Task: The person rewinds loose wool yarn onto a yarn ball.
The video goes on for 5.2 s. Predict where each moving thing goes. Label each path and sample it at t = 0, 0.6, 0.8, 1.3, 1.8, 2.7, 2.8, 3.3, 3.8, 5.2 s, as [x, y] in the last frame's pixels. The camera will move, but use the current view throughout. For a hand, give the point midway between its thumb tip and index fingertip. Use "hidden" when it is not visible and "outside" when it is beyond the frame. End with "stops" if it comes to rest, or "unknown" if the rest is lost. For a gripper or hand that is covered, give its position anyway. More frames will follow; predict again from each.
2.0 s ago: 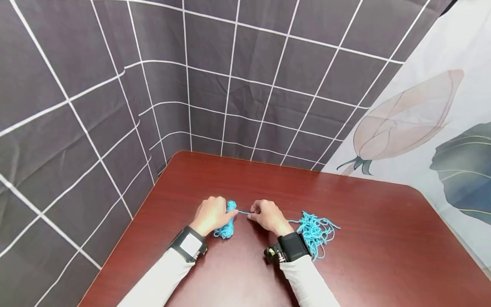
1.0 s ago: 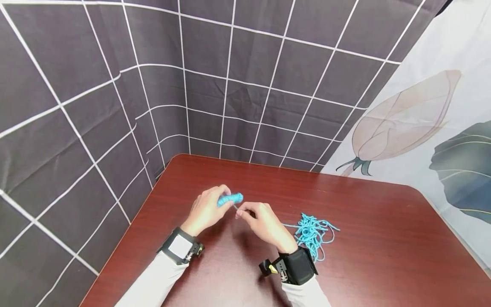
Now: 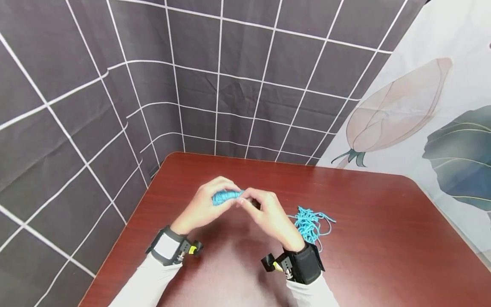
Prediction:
blue wound yarn bundle: [229, 198] [233, 189] [232, 187] [241, 214] [234, 190] [242, 212] [239, 206] [235, 188] [243, 210] [239, 207]
left hand: [241, 198] [236, 190] [237, 189] [247, 217] [237, 192] [245, 212] [242, 207] [238, 189] [247, 211] [243, 207]
right hand: [239, 204] [239, 203] [238, 206] [253, 197] [243, 202] [252, 197] [249, 198] [238, 208] [257, 195] unknown

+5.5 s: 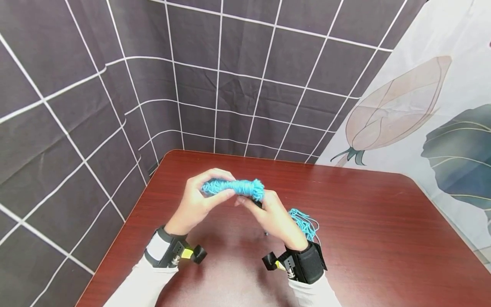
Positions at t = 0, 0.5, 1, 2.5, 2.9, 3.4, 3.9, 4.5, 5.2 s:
blue wound yarn bundle: [234, 188] [237, 200] [240, 209] [239, 207] [231, 180] [244, 215] [238, 194] [234, 192] [240, 194]
left hand: [236, 187] [243, 200] [243, 209] [241, 206] [233, 182] [247, 212] [237, 195] stops
right hand: [239, 200] [247, 199] [248, 201] [249, 198] [243, 205] [252, 197] [246, 200] stops

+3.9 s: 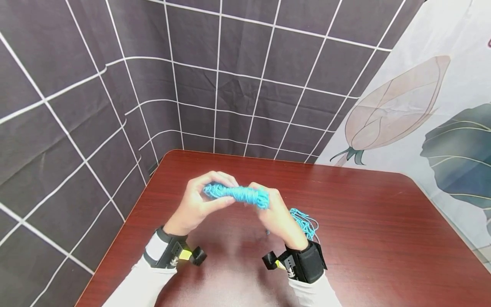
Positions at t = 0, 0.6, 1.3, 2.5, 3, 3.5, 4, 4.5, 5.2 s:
blue wound yarn bundle: [237, 194] [233, 192] [239, 193] [245, 210] [228, 178] [239, 201] [236, 194] [228, 178] [245, 229]
loose blue yarn: [304, 224] [305, 224] [303, 224] [299, 229] [303, 224] [308, 225] [305, 224] [302, 225] [283, 227]
left hand: [236, 194] [240, 192] [238, 194] [244, 209] [229, 181] [240, 201] [234, 195] [228, 181] [245, 225]
right hand: [246, 199] [249, 198] [247, 196] [257, 190] [242, 200] [252, 193] [252, 195] [242, 203] [260, 183]

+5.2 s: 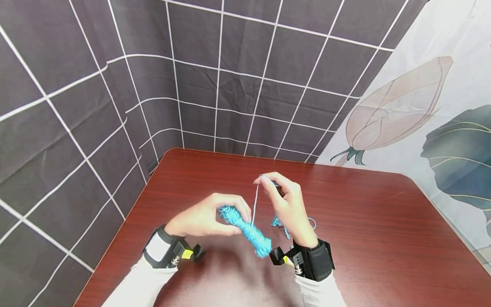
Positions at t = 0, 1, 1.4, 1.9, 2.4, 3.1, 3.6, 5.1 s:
blue wound yarn bundle: [245, 229] [242, 208] [243, 200] [233, 187] [248, 214] [232, 183] [245, 210] [242, 199]
loose blue yarn: [284, 227] [307, 227] [305, 226] [304, 225] [307, 226] [306, 226] [282, 228] [284, 232]
left hand: [246, 225] [244, 207] [240, 199] [238, 188] [245, 209] [234, 184] [245, 209] [238, 199]
right hand: [261, 183] [251, 190] [249, 191] [245, 199] [251, 194] [248, 200] [256, 192] [250, 197]

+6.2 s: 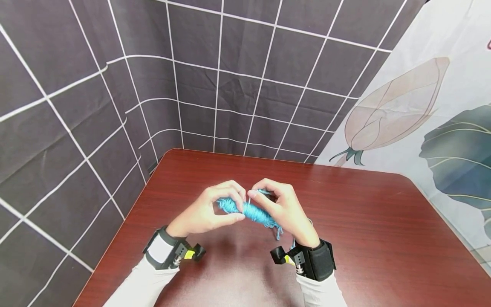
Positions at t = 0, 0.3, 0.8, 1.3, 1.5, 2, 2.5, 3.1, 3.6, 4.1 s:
blue wound yarn bundle: [246, 211] [245, 206] [232, 182] [245, 212] [242, 201] [232, 182] [243, 206] [229, 181] [241, 204] [234, 188]
loose blue yarn: [280, 232] [279, 232] [301, 226] [280, 231] [277, 228] [275, 230] [274, 229] [273, 226] [279, 224] [275, 226]
left hand: [244, 216] [240, 209] [237, 184] [245, 213] [240, 204] [234, 186] [243, 208] [234, 183] [243, 206] [236, 194]

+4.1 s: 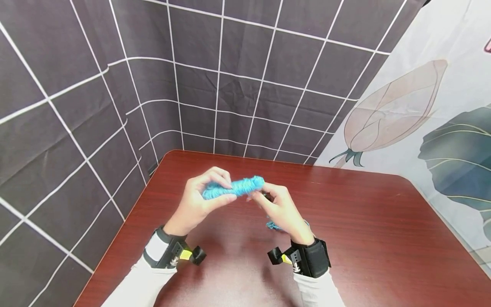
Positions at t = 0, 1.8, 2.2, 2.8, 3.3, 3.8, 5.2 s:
blue wound yarn bundle: [234, 188] [241, 203] [244, 206] [234, 185] [250, 216] [234, 181] [230, 183]
loose blue yarn: [275, 226] [279, 232] [276, 232] [272, 231] [287, 235] [274, 231] [269, 238]
left hand: [236, 194] [247, 205] [245, 207] [239, 187] [250, 214] [235, 183] [234, 182]

